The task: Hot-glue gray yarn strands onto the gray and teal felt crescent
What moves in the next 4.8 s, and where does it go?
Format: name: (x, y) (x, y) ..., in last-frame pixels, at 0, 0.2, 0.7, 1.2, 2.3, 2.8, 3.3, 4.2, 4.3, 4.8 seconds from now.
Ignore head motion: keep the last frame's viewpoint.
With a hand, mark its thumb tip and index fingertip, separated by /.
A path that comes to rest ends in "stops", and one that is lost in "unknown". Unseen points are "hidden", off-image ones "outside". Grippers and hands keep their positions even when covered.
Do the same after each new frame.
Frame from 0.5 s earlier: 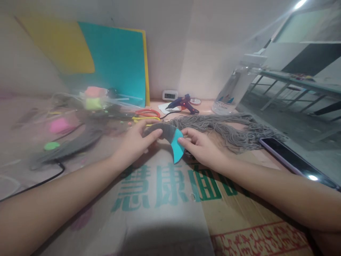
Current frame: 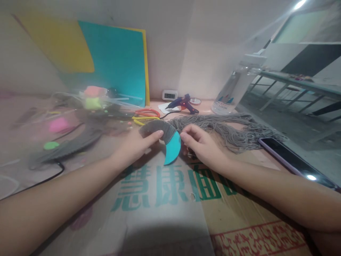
gray and teal felt crescent: (170, 136) (171, 137) (169, 140) (169, 143) (169, 146) (175, 134) (174, 133) (173, 136) (173, 135) (170, 137)
gray yarn strand: (183, 139) (181, 139) (178, 139) (178, 140) (179, 144) (185, 137) (183, 138) (181, 139) stops
left hand: (163, 132)/(162, 134) (165, 133)/(160, 141) (167, 136)/(156, 146) (168, 137)/(156, 148) (168, 139)/(157, 151) (170, 143)/(165, 150) (170, 142)/(164, 148) (168, 140)/(171, 141) (167, 139)/(170, 140) (169, 140)/(167, 145)
right hand: (178, 135)/(182, 138) (180, 136)/(178, 129) (176, 138)/(177, 139) (177, 138)/(180, 141) (176, 140)/(181, 147) (183, 129)/(185, 137) (180, 134)/(182, 136) (179, 138)/(180, 142) (179, 137)/(181, 140) (183, 129)/(178, 140)

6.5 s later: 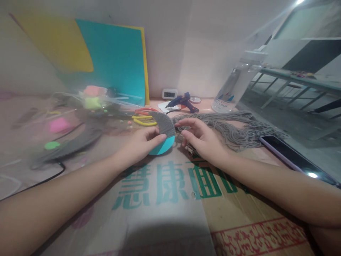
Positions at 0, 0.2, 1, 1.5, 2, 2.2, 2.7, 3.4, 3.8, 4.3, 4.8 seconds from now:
left hand: (168, 136)/(165, 141) (168, 137)/(166, 140) (162, 131)/(166, 140) (164, 132)/(159, 130) (160, 132)/(156, 133) (161, 129)/(162, 129) (168, 138)/(160, 146) (166, 136)/(157, 144) (167, 136)/(157, 145) (166, 136)/(158, 145) (167, 138)/(158, 147)
right hand: (182, 132)/(179, 125) (179, 136)/(177, 125) (177, 137)/(181, 143) (177, 137)/(182, 143) (176, 138)/(181, 144) (176, 138)/(181, 143) (181, 130)/(179, 145) (183, 135)/(179, 129) (185, 136)/(182, 133) (178, 136)/(175, 130) (178, 136)/(179, 143)

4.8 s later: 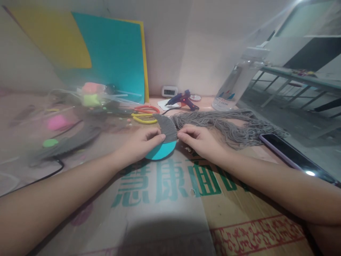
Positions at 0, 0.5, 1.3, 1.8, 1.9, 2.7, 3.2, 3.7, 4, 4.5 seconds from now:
gray and teal felt crescent: (169, 137) (172, 135) (171, 134) (169, 130) (168, 130) (170, 131) (170, 136) (168, 134) (169, 135) (168, 140)
left hand: (166, 136)/(158, 145) (170, 139)/(165, 143) (169, 139)/(167, 142) (167, 135)/(166, 140) (167, 135)/(166, 140) (168, 137)/(166, 141) (169, 140)/(160, 145) (167, 136)/(167, 139) (169, 138)/(166, 143) (162, 126)/(165, 144)
right hand: (178, 134)/(179, 141) (177, 132)/(182, 140) (176, 137)/(180, 141) (182, 129)/(180, 127) (184, 127)/(180, 127) (175, 136)/(176, 140) (175, 136)/(178, 138) (176, 135)/(175, 129) (174, 137)/(175, 139) (183, 142)/(180, 141)

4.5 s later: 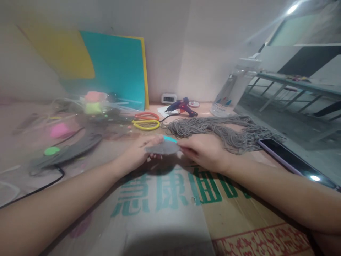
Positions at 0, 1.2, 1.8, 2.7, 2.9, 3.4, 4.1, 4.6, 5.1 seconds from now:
gray and teal felt crescent: (167, 146) (169, 138) (170, 139) (164, 131) (161, 129) (160, 125) (162, 126) (165, 129) (165, 133)
blue hot glue gun: (181, 106) (181, 106) (182, 105) (204, 109) (204, 124) (196, 137) (196, 138) (198, 131) (197, 132)
left hand: (162, 133)/(164, 150) (164, 137)/(161, 150) (166, 138)/(160, 151) (162, 134)/(158, 139) (159, 130)/(157, 137) (157, 129)/(156, 138) (158, 132)/(158, 134) (161, 135)/(159, 142) (163, 136)/(162, 137)
right hand: (182, 149)/(179, 147) (177, 136)/(177, 137) (191, 114)/(190, 107) (191, 117)/(192, 121) (192, 131)/(192, 136) (187, 146)/(190, 144) (186, 147)/(188, 145) (190, 135)/(189, 135) (189, 139)/(187, 140)

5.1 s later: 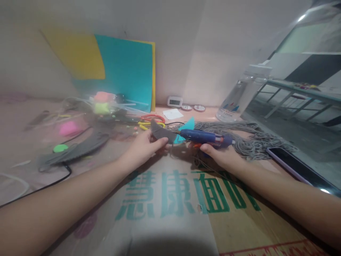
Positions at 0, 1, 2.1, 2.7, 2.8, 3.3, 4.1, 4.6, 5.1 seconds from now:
gray and teal felt crescent: (172, 137) (165, 129) (166, 130) (167, 131) (167, 131) (168, 132) (169, 135) stops
blue hot glue gun: (206, 138) (202, 144) (201, 142) (202, 142) (202, 142) (203, 141) (204, 138) stops
left hand: (169, 139)/(168, 141) (162, 134)/(160, 143) (163, 135)/(161, 144) (164, 136)/(161, 145) (164, 135)/(160, 145) (164, 136)/(161, 145) (166, 138)/(161, 146) (167, 139)/(163, 145) (167, 141)/(166, 142)
right hand: (196, 144)/(193, 145) (191, 150)/(201, 151) (191, 148)/(201, 151) (192, 147)/(201, 150) (193, 147)/(201, 149) (194, 145)/(201, 149) (193, 144)/(199, 145) stops

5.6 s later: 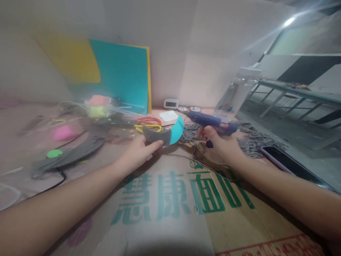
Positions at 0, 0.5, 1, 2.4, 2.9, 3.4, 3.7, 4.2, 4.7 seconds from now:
gray and teal felt crescent: (167, 137) (170, 142) (167, 135) (170, 141) (172, 146) (174, 149) (176, 153) (179, 159) (169, 136)
blue hot glue gun: (213, 124) (198, 95) (179, 108) (179, 111) stops
gray yarn strand: (197, 154) (197, 154) (197, 154) (180, 137) (181, 138) (183, 135) (188, 133) (185, 142) (187, 136)
left hand: (163, 142)/(159, 148) (166, 146)/(166, 146) (165, 140)/(160, 150) (166, 144)/(159, 156) (168, 148)/(160, 159) (170, 151)/(162, 161) (172, 156)/(164, 164) (173, 160)/(166, 165) (167, 143)/(162, 151)
right hand: (202, 126)/(201, 136) (192, 102)/(191, 103) (177, 114)/(180, 112) (182, 134)/(183, 136) (184, 134)/(184, 135) (188, 128)/(186, 130) (189, 128)/(192, 130) (180, 135)/(185, 137) (186, 128)/(185, 136)

